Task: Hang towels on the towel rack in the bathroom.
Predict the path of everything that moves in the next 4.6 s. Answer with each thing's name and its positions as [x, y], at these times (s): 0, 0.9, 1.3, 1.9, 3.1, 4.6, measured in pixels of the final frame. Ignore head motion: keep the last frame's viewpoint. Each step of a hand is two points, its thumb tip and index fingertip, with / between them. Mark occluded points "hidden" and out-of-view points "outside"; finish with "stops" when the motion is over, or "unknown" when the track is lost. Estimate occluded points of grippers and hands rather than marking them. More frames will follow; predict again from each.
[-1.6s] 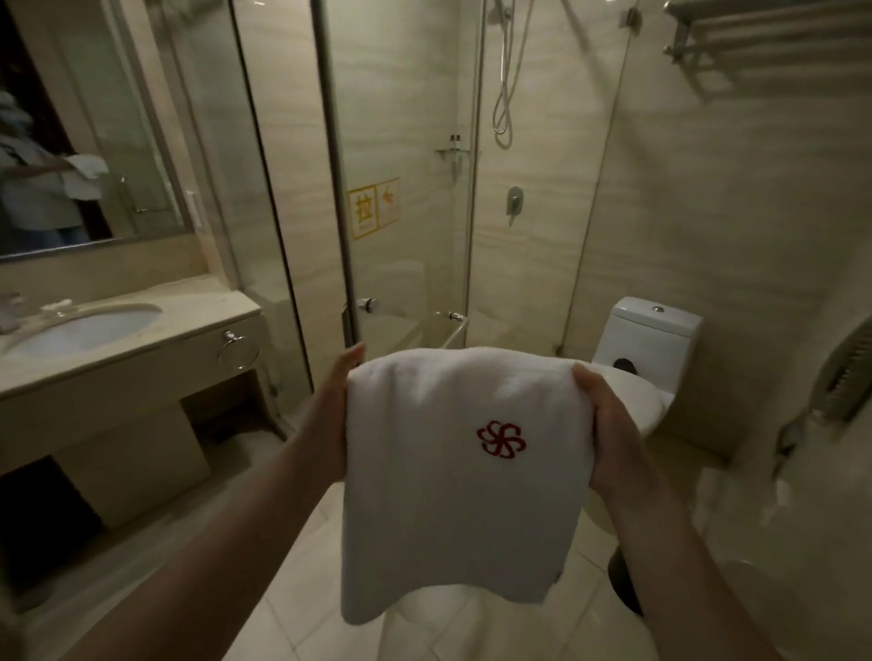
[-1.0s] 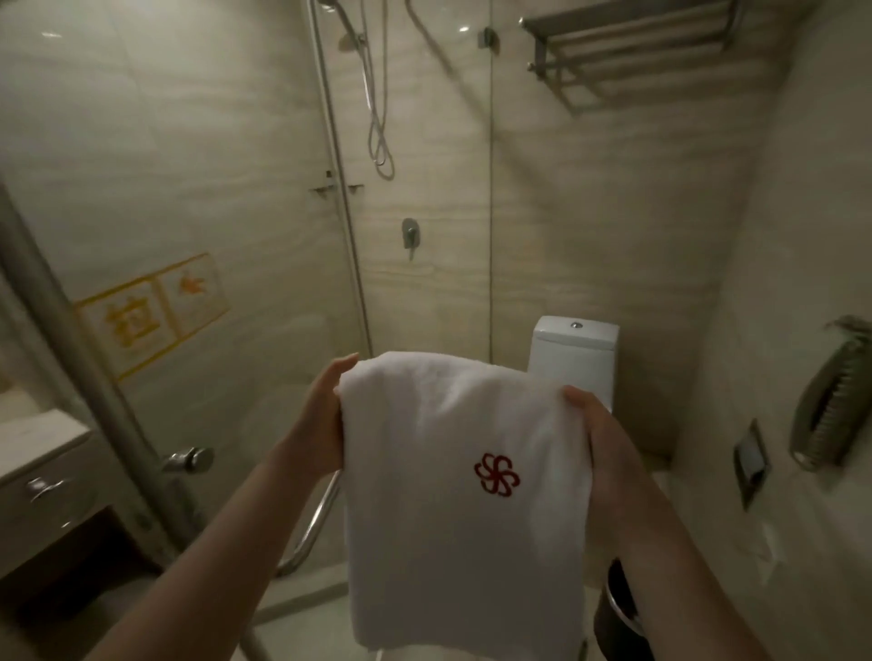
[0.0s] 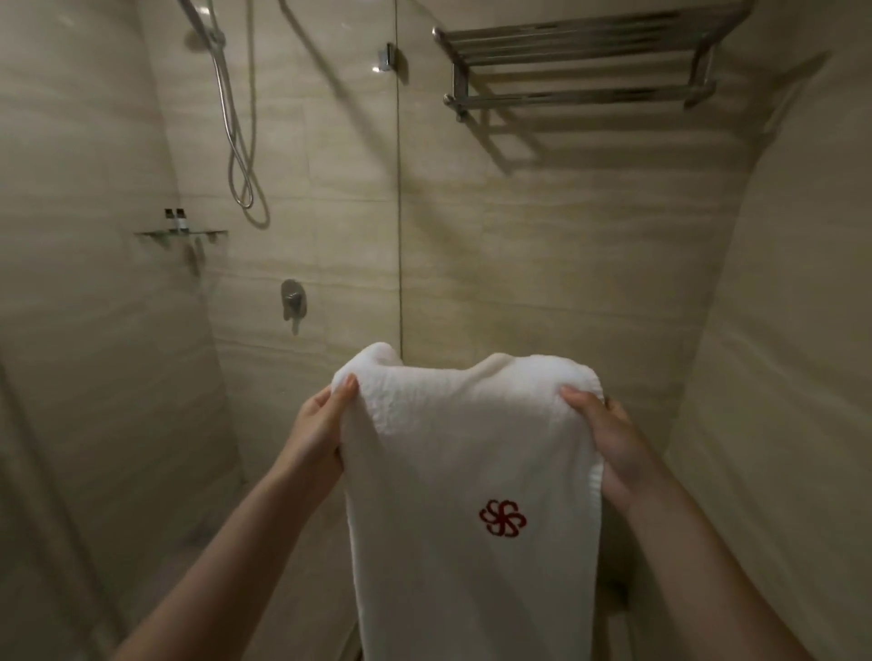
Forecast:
white towel with red flower logo: [470, 525] [488, 264] [512, 215] [514, 158] [516, 153] [498, 153]
left hand: [355, 378]/[374, 384] [447, 207]/[449, 200] [461, 146]/[468, 150] [482, 75]/[485, 69] [488, 82]/[471, 85] [463, 75]/[461, 89]
right hand: [556, 388]/[548, 385] [547, 201]/[544, 204] [556, 138]/[558, 139] [550, 74]/[552, 62] [560, 76]/[561, 93] [514, 82]/[524, 91]

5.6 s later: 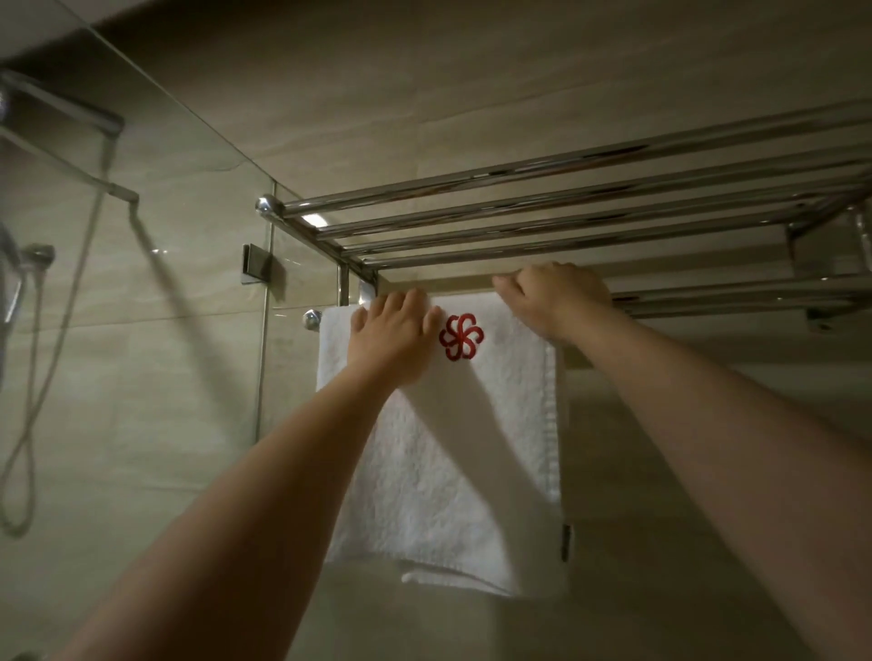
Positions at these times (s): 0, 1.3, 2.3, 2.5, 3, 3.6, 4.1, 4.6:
white towel with red flower logo: [447, 429] [349, 467] hidden hidden hidden hidden hidden hidden
left hand: [434, 306]/[424, 302] outside unknown
right hand: [499, 268]/[529, 310] outside unknown

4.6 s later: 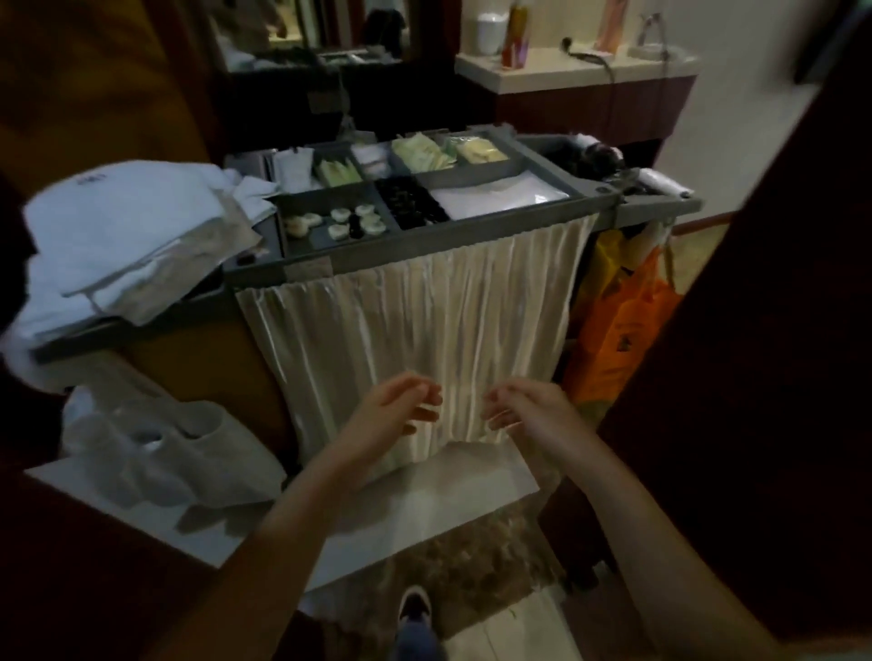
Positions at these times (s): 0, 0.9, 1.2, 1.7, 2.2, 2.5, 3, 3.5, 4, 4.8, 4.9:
white towel with red flower logo: [123, 218] [123, 218] [123, 218] [123, 218] [140, 220] [138, 233] [139, 222] [155, 228] [137, 203] [105, 95] [112, 99]
left hand: [425, 385]/[445, 388] [193, 192]/[205, 189] [113, 188]/[100, 188] [85, 223]/[38, 240] [54, 194]/[38, 216] [59, 187]/[36, 206] [42, 172]/[65, 186] [50, 192]/[63, 202] [13, 152]/[43, 170] outside outside
right hand: [500, 388]/[482, 399] [265, 203]/[256, 209] [201, 164]/[187, 167] [104, 180]/[92, 169] [100, 175]/[94, 164] [105, 174]/[102, 163] [120, 171]/[123, 160] [166, 156]/[183, 153] [140, 128]/[148, 138] [78, 60]/[53, 60] [70, 69]/[42, 84]

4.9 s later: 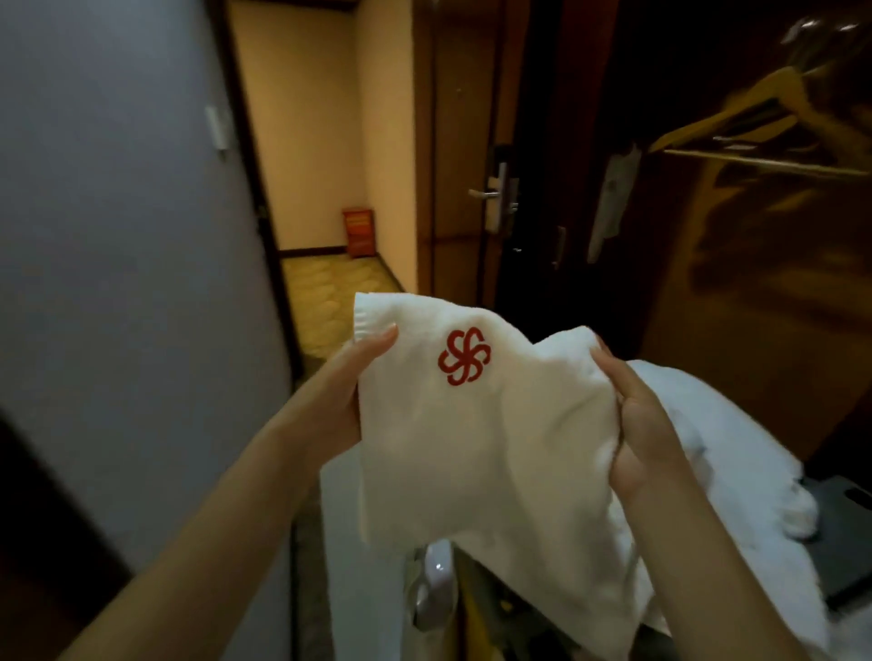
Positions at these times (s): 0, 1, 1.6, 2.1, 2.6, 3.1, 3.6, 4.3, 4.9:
white towel with red flower logo: [490, 443] hidden hidden outside outside outside outside outside outside
right hand: [588, 348]/[564, 338] outside outside outside outside outside outside outside [30, 165]/[28, 148]

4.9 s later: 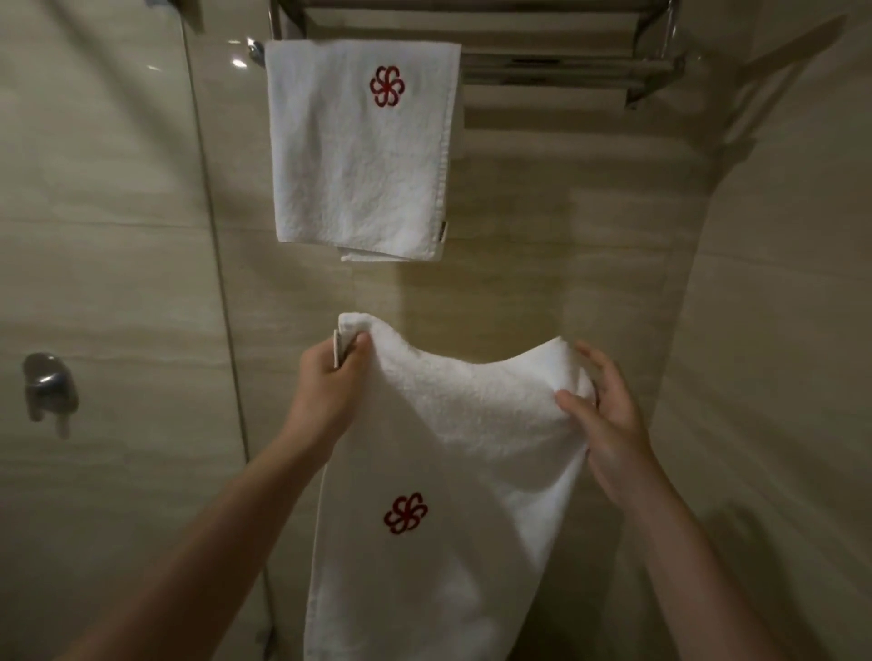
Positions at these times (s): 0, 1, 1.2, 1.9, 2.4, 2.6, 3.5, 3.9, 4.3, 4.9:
white towel with red flower logo: [436, 497] [446, 430] [445, 426] [438, 444] [456, 414] [470, 391] [537, 226] [533, 190] [527, 202] [546, 190]
left hand: [362, 331]/[377, 354] [402, 284]/[408, 304] [419, 280]/[429, 305] [445, 287]/[438, 315] [428, 268]/[419, 298] [437, 250]/[434, 276] [503, 47]/[489, 43] [490, 1]/outside [481, 22]/outside [537, 18]/[523, 48]
right hand: [551, 393]/[571, 345] [554, 346]/[555, 347] [550, 380]/[551, 380] [470, 439]/[451, 443] [543, 365]/[536, 369] [570, 301]/[571, 303] [637, 72]/[642, 76] [628, 15]/[630, 6] [595, 26]/[596, 47] [593, 26]/[599, 41]

